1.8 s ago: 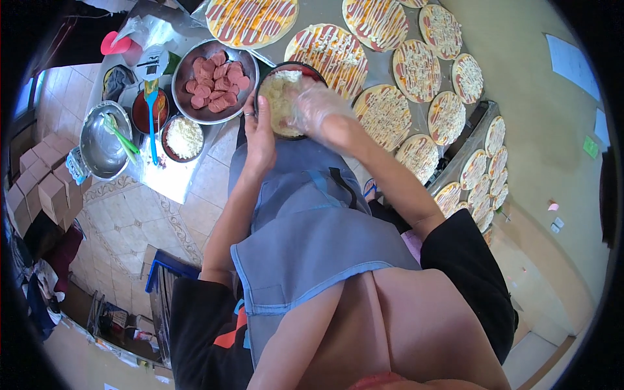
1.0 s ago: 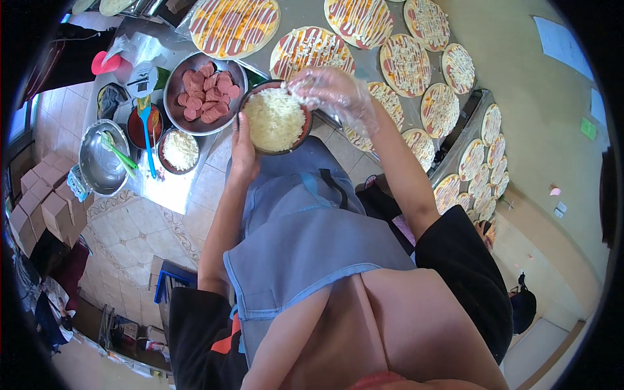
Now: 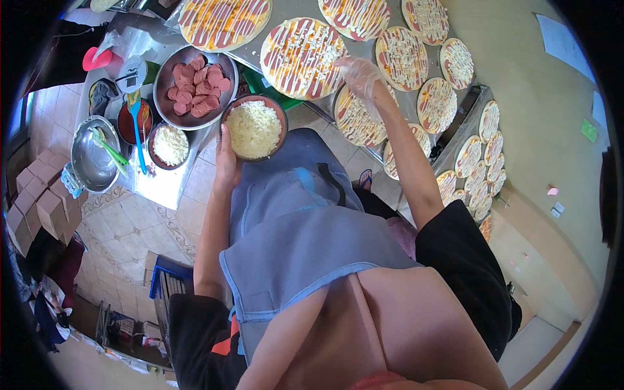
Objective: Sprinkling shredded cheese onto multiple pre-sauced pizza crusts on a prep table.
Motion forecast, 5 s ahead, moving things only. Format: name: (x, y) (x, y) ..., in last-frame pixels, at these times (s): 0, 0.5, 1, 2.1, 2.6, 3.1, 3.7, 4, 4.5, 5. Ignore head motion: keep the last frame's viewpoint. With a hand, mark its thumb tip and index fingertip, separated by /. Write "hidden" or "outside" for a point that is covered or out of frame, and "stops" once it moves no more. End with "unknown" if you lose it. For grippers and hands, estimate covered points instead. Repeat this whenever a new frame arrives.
dark red-lined bowl of shredded cheese: (254, 128) (274, 119) (276, 116) (269, 122) (272, 133) (277, 117) (255, 137) stops
left hand: (223, 126)/(239, 118) (247, 113)/(254, 111) (247, 110)/(253, 108) (240, 118)/(246, 116) (240, 128)/(249, 120) (241, 115)/(249, 107) (219, 140)/(236, 128) (213, 145)/(230, 132) unknown
right hand: (344, 71)/(334, 66) (306, 83)/(298, 80) (290, 80)/(288, 80) (296, 66)/(292, 68) (265, 143)/(264, 129) (281, 89)/(275, 84) (330, 40)/(323, 40) (321, 23)/(314, 18) (289, 32)/(282, 31) (321, 61)/(318, 60)

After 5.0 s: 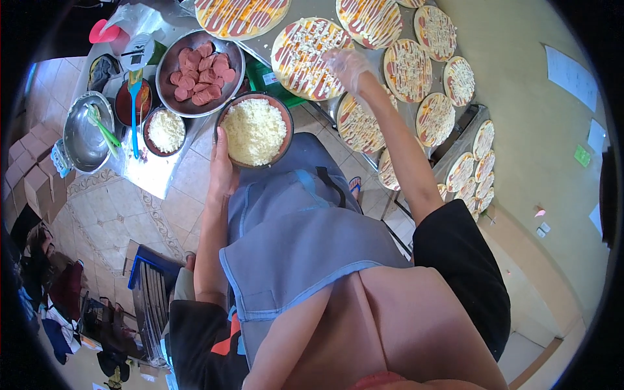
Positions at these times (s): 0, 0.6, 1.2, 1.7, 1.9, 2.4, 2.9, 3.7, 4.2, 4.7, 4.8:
dark red-lined bowl of shredded cheese: (254, 130) (259, 132) (259, 132) (272, 119) (283, 110) (308, 63) (316, 34) (299, 37) (293, 42) (296, 44) (297, 45)
left hand: (219, 128)/(236, 118) (225, 130)/(242, 119) (223, 129)/(242, 119) (237, 114)/(251, 106) (247, 104)/(256, 97) (276, 42)/(280, 47) (291, 10)/(300, 24) (266, 12)/(277, 23) (260, 18)/(270, 28) (263, 20)/(271, 31) (264, 21)/(272, 32)
right hand: (330, 62)/(326, 61) (335, 73)/(327, 70) (327, 50)/(314, 47) (294, 119)/(284, 108) (275, 126)/(279, 103) (290, 75)/(294, 67) (369, 14)/(365, 13) (384, 7)/(383, 8) (369, 6)/(364, 3) (362, 28)/(354, 22) (363, 33)/(355, 27)

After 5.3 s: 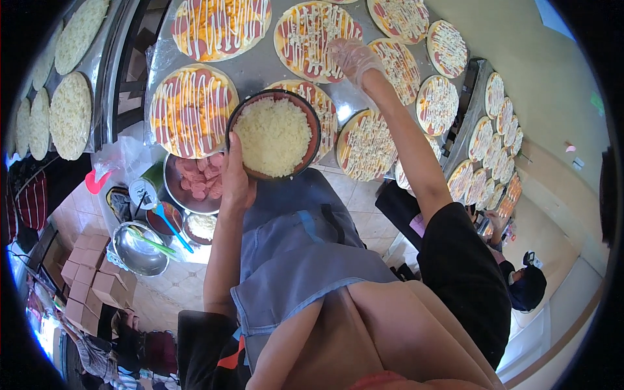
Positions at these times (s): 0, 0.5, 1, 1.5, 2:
dark red-lined bowl of shredded cheese: (274, 135) (291, 121) (300, 120) (292, 109) (278, 124)
left hand: (232, 134)/(247, 125) (253, 124)/(256, 113) (267, 120)/(261, 111) (253, 107)/(264, 101) (237, 124)/(249, 119)
right hand: (337, 57)/(331, 50) (304, 124)/(301, 109) (286, 128)/(289, 112) (319, 73)/(314, 70) (354, 32)/(350, 31)

